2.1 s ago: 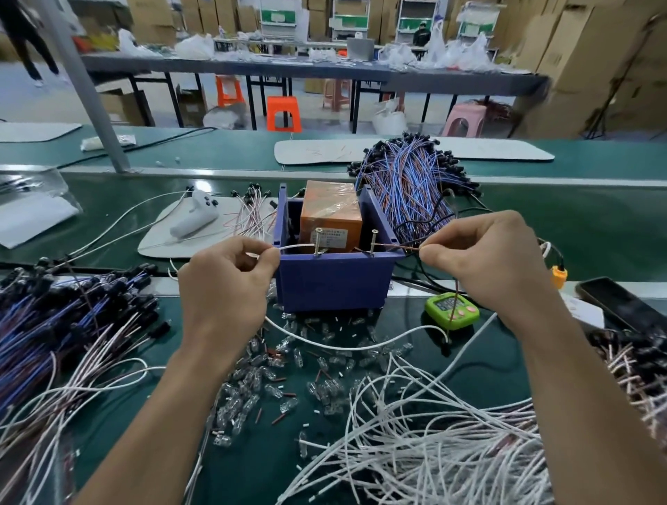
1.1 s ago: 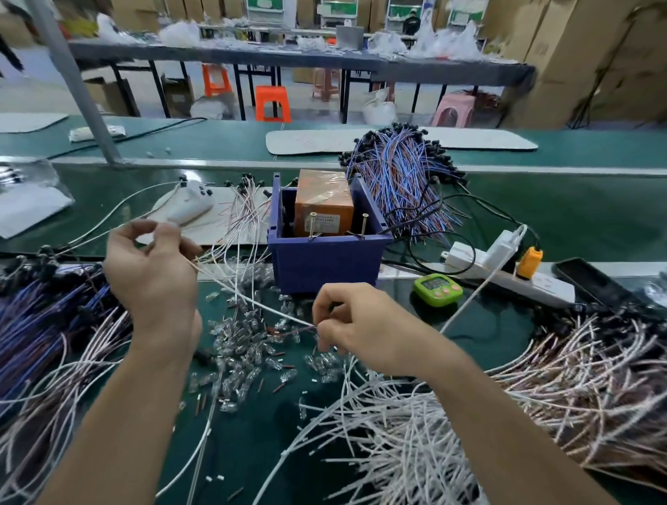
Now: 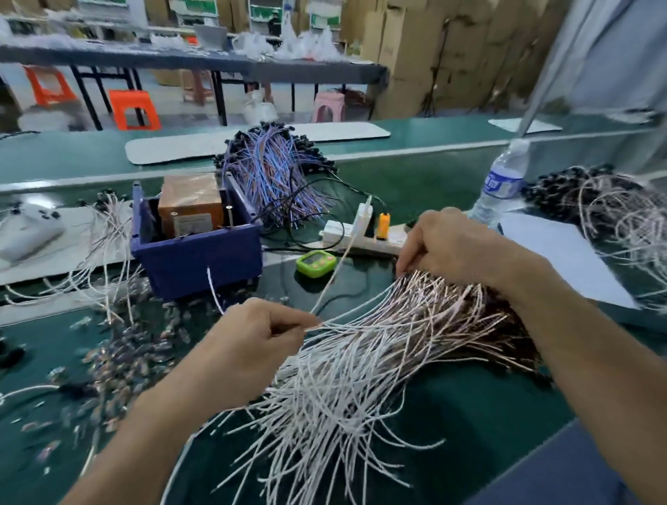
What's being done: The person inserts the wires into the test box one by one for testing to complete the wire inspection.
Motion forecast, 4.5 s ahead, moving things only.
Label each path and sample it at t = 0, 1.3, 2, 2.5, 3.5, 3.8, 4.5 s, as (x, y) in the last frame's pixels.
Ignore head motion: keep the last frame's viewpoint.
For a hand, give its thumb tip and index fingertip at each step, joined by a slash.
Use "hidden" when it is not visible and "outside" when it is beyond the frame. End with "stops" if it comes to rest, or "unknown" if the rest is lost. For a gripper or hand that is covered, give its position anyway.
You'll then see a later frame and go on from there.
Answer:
white and brown wire with black socket: hidden hidden outside outside (186, 319) (216, 340) (209, 351)
left hand: (300, 323)/(325, 317) (64, 339)/(92, 330) outside outside (137, 317)/(156, 320) (177, 302)/(183, 288) (111, 322)/(94, 302)
right hand: (411, 260)/(392, 270) (148, 330)/(115, 355) (42, 356)/outside (99, 250)/(62, 258) (248, 252)/(229, 245) (255, 273)/(239, 282) (231, 292)/(228, 301)

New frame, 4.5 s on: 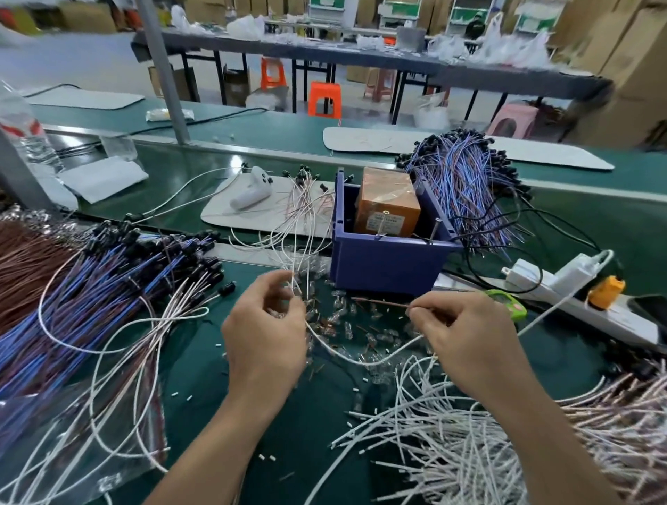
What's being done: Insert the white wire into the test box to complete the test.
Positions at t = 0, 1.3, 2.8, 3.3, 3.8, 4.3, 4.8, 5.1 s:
white and brown wire with black socket: (373, 363) (381, 394) (389, 350) (401, 308) (400, 302) (404, 302) stops
left hand: (298, 294)/(294, 273) (316, 291)/(324, 300) (328, 277)/(331, 275) (344, 228)/(342, 235) (343, 222)/(343, 234) (347, 223)/(349, 235) stops
right hand: (411, 310)/(407, 320) (418, 313)/(413, 312) (464, 239)/(449, 242) (501, 229)/(500, 228) (484, 235)/(487, 241) (474, 239)/(477, 249) stops

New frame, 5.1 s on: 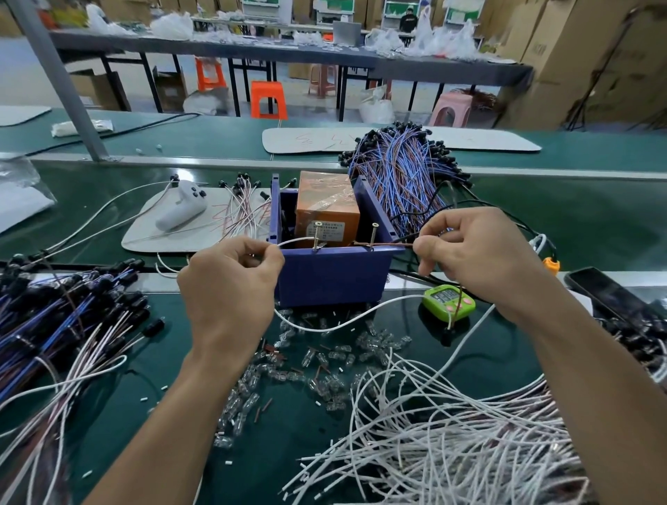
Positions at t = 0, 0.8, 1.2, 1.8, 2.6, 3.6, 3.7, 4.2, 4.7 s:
white and brown wire with black socket: (352, 320) (360, 330) (376, 329) (364, 323) (362, 325) (363, 320) (364, 323) (364, 324) (365, 329)
right hand: (416, 242)/(420, 252) (417, 256)/(424, 266) (434, 267)/(446, 283) (431, 255)/(438, 273) (427, 248)/(435, 267) (427, 240)/(430, 257) (425, 244)/(430, 260) (421, 239)/(425, 259) (419, 251)/(426, 269)

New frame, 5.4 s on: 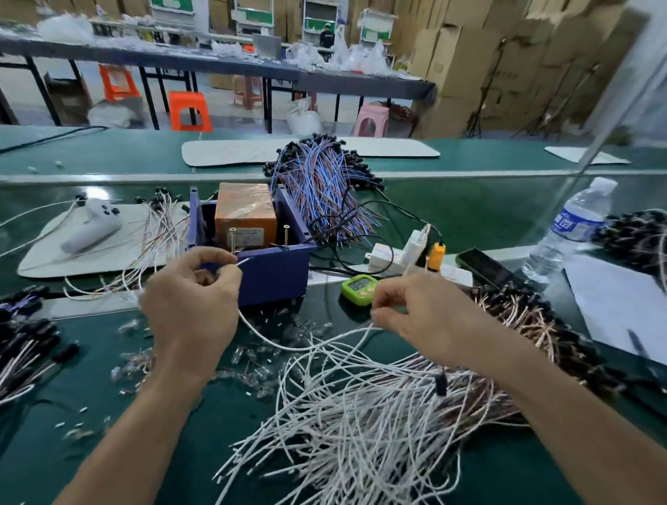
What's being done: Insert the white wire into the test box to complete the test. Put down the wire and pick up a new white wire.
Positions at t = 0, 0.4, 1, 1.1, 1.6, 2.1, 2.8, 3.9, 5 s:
white and brown wire with black socket: (307, 349) (296, 369) (397, 322) (438, 342) (429, 331) hidden hidden hidden hidden
white and brown wire with black socket: hidden hidden hidden hidden hidden hidden outside outside (302, 341)
left hand: (231, 265)/(240, 260) (228, 283)/(239, 285) (368, 313)/(379, 326) (379, 320)/(395, 330) (408, 359)/(399, 314) (309, 313)/(316, 298) outside outside (269, 346)/(276, 344)
right hand: (368, 313)/(379, 320) (363, 340)/(363, 350) (445, 321)/(431, 312) (473, 304)/(463, 300) (527, 334)/(487, 322) (356, 321)/(340, 324) (34, 391)/outside (27, 283)/(22, 297) (345, 309)/(343, 300)

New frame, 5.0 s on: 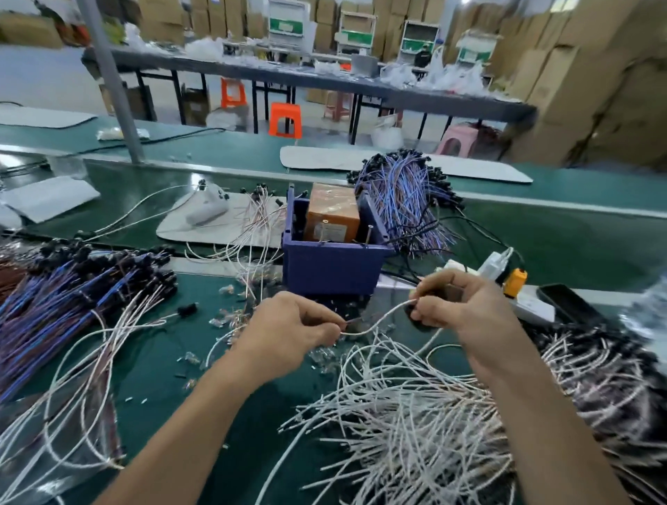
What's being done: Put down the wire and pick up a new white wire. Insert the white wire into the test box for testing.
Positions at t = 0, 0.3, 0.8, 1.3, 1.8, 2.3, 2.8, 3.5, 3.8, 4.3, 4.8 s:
white and brown wire with black socket: (370, 329) (356, 320) (335, 312) (305, 303) (294, 290) (324, 335) (316, 335) (321, 358) (317, 306) (327, 321) (349, 297)
left hand: (340, 328)/(347, 326) (321, 334)/(323, 331) (310, 325)/(327, 317) (227, 287)/(246, 282) (225, 307)/(233, 297) (283, 299)/(279, 281) (297, 298)/(298, 277) (264, 231)/(277, 234) (253, 246)/(272, 247) (274, 250)/(270, 247) (300, 228)/(295, 230)
right hand: (415, 309)/(416, 299) (430, 338)/(423, 318) (396, 328)/(391, 305) (346, 314)/(336, 325) (343, 310)/(334, 327) (313, 292)/(308, 309) (345, 259)/(336, 269) (387, 240)/(377, 240) (422, 236)/(426, 233) (416, 254)/(408, 245) (432, 202)/(434, 197)

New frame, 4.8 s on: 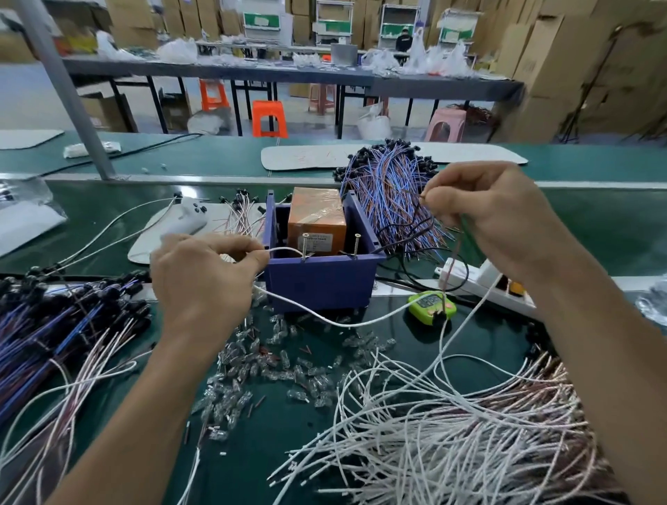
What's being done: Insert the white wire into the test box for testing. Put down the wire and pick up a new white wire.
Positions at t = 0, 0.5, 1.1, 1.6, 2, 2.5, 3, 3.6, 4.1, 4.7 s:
white and brown wire with black socket: (336, 324) (336, 351) (343, 334) (341, 334) (330, 337) (314, 377) (373, 387) (494, 369) hidden hidden
green digital timer: (431, 306) (431, 306) (431, 306) (431, 306) (431, 306) (431, 306) (431, 306) (431, 306) (433, 298) (445, 319)
left hand: (274, 246)/(268, 251) (268, 248)/(258, 256) (272, 244)/(258, 237) (267, 250)/(256, 249) (234, 279)/(236, 269) (272, 332)/(266, 326) (373, 367)/(382, 368) (464, 381)/(467, 390) (445, 307)/(415, 287) (423, 318)/(440, 297)
right hand: (422, 205)/(424, 200) (380, 253)/(385, 259) (386, 255)/(393, 263) (398, 268)/(401, 272) (359, 346)/(367, 357) (336, 347)/(344, 372) (345, 331)/(370, 339) (627, 379)/(577, 367) (623, 424)/(559, 371) (451, 358)/(407, 341)

